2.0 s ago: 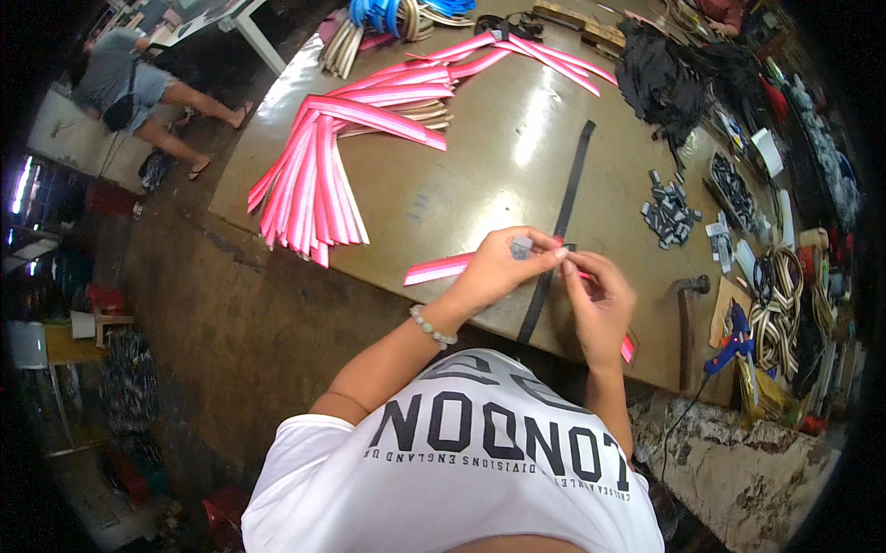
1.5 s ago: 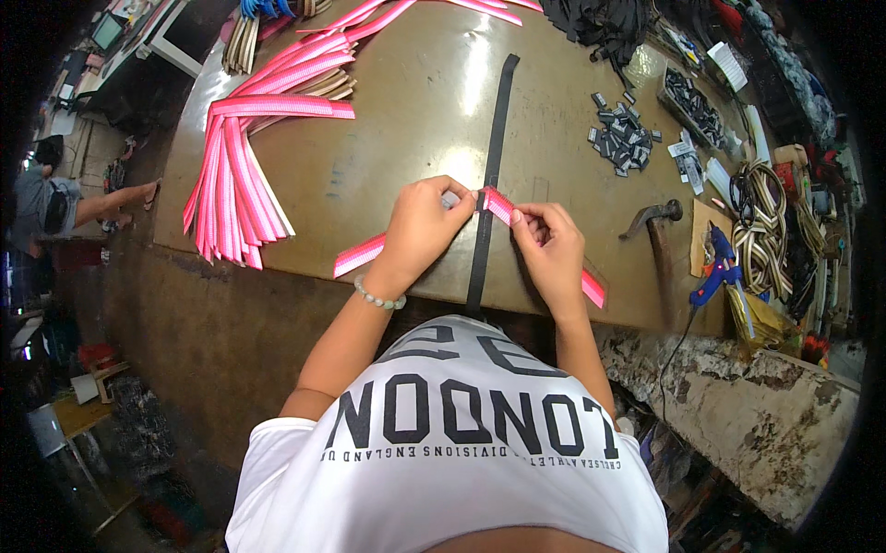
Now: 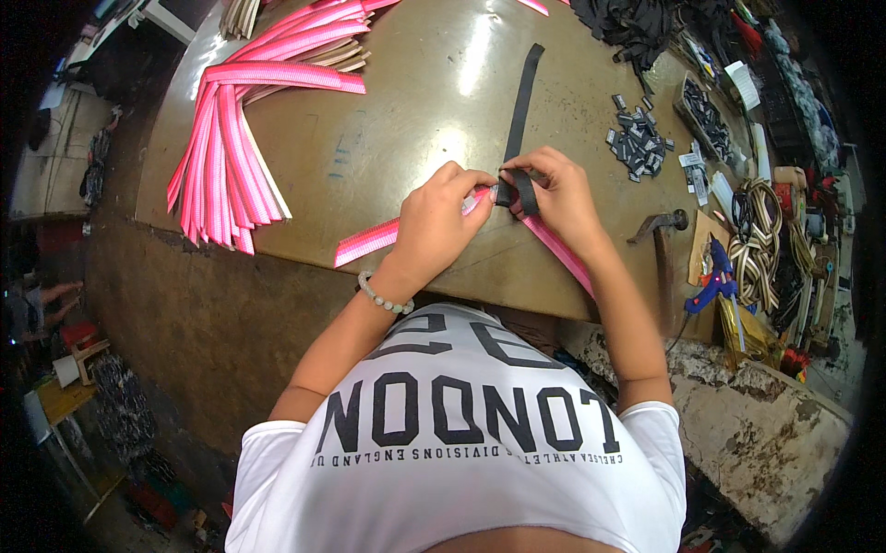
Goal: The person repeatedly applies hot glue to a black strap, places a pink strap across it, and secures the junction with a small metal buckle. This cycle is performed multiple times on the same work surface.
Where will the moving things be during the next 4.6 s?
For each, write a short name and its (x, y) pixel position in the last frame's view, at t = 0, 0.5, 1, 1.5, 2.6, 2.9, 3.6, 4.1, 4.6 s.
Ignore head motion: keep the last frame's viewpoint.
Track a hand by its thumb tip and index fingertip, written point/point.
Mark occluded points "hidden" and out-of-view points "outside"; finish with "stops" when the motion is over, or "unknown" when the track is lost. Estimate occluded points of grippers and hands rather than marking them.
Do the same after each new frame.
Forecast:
pink V-shaped strap: (501, 191) (512, 195) (509, 195) (504, 197) (530, 148) (495, 200) (518, 216) (497, 186) (505, 184)
black strap: (512, 159) (514, 156) (516, 151) (515, 155) (542, 160) (513, 156) (561, 171) (505, 208) (512, 225)
claw hammer with wooden handle: (663, 263) (663, 263) (636, 250) (538, 236) (664, 258) stops
small gray label: hidden hidden hidden hidden (450, 209) (479, 235) (467, 204) (467, 186) hidden
left hand: (490, 200)/(487, 182) (501, 203)/(501, 179) (482, 197)/(487, 185) (484, 202)/(485, 191) (486, 198)/(487, 205) (503, 223)/(502, 233) (495, 202)/(484, 194) (483, 179)/(485, 167) (482, 186)/(496, 176)
right hand: (514, 179)/(506, 167) (559, 145)/(579, 131) (628, 258)/(618, 261) (533, 251)/(540, 247) (581, 214)/(548, 194) (513, 182)/(501, 190) (518, 197)/(514, 150) (498, 190)/(494, 171) (506, 248)/(498, 229)

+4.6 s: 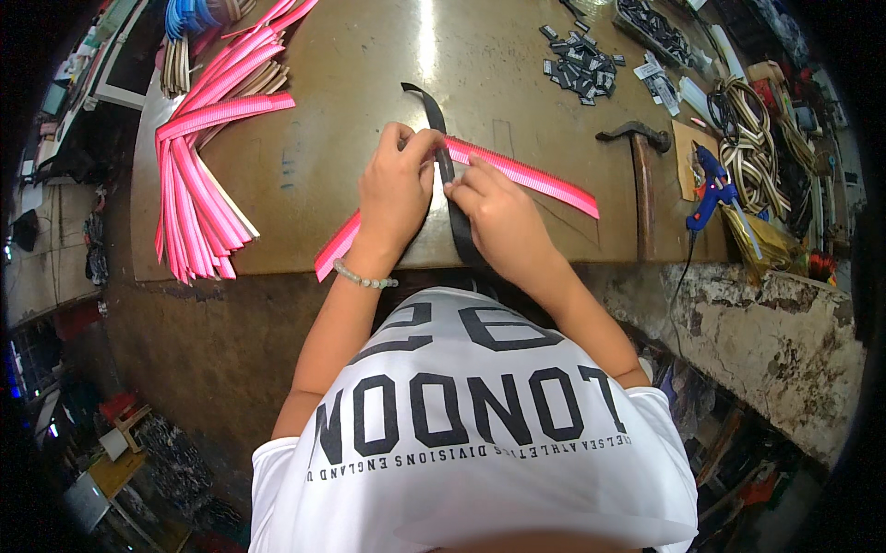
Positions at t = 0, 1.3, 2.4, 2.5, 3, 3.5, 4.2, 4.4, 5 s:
blue hot glue gun: (714, 187) (508, 113) (707, 190) stops
small gray label: hidden hidden (459, 212) (478, 182) (481, 199) (467, 202) (471, 200) (463, 193) (450, 148)
left hand: (428, 155)/(439, 141) (427, 163)/(430, 151) (495, 214)/(501, 144) (474, 202)/(473, 171) (475, 197)/(482, 175) (445, 186)/(448, 154) (455, 207)/(452, 204) (449, 203)/(444, 205) (441, 145)/(421, 148)
right hand: (467, 208)/(455, 191) (502, 130)/(530, 107) (476, 207)/(474, 183) (494, 169)/(487, 158) (497, 190)/(490, 186) (485, 195)/(475, 189) (477, 203)/(470, 189) (476, 198)/(470, 184) (455, 149)/(469, 156)

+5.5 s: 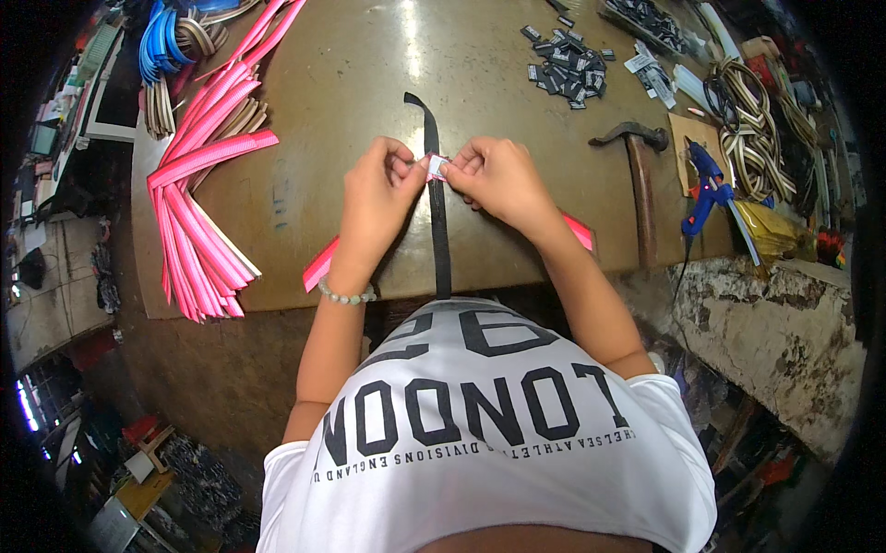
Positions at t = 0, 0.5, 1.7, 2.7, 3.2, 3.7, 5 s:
pink V-shaped strap: (432, 165) (432, 161) (422, 186) (426, 192) (432, 190) outside outside
black strap: (438, 198) (442, 196) (408, 138) (416, 141) (440, 144) outside outside
claw hammer with wooden handle: (641, 181) (641, 181) (639, 180) (645, 171) (624, 162) (619, 166) (623, 174)
small gray label: (438, 169) (439, 161) (438, 184) (429, 184) (453, 203) hidden hidden
left hand: (426, 167)/(406, 162) (420, 176)/(412, 170) (415, 190)/(416, 173) (429, 183)/(408, 179) (401, 209)/(393, 202) outside (411, 230)/(407, 229)
right hand: (443, 168)/(461, 172) (439, 171)/(458, 173) (628, 172)/(644, 171) (637, 160)/(645, 167) (622, 168)/(639, 172) (617, 176)/(639, 182) (471, 104)/(447, 102)

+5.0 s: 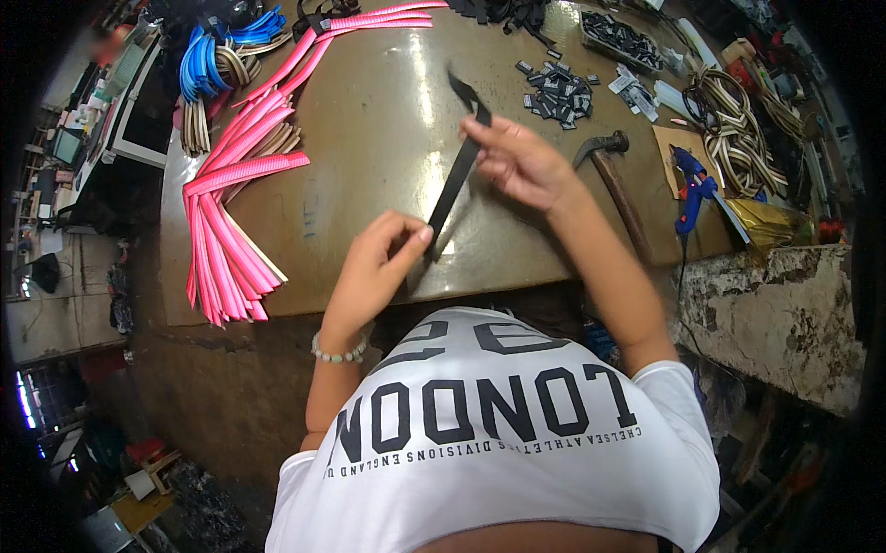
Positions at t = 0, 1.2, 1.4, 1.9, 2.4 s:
black strap: (461, 166) (446, 178) stops
blue hot glue gun: hidden (699, 177) (650, 130) (504, 173) (554, 132)
left hand: (428, 236)/(424, 238) (460, 279)/(451, 228) (460, 279)/(451, 228) (463, 279)/(456, 230) (464, 277)/(453, 221)
right hand: (475, 126)/(456, 127) (687, 176)/(703, 179) (633, 145)/(647, 134) (510, 191)/(518, 159) (559, 159)/(565, 126)

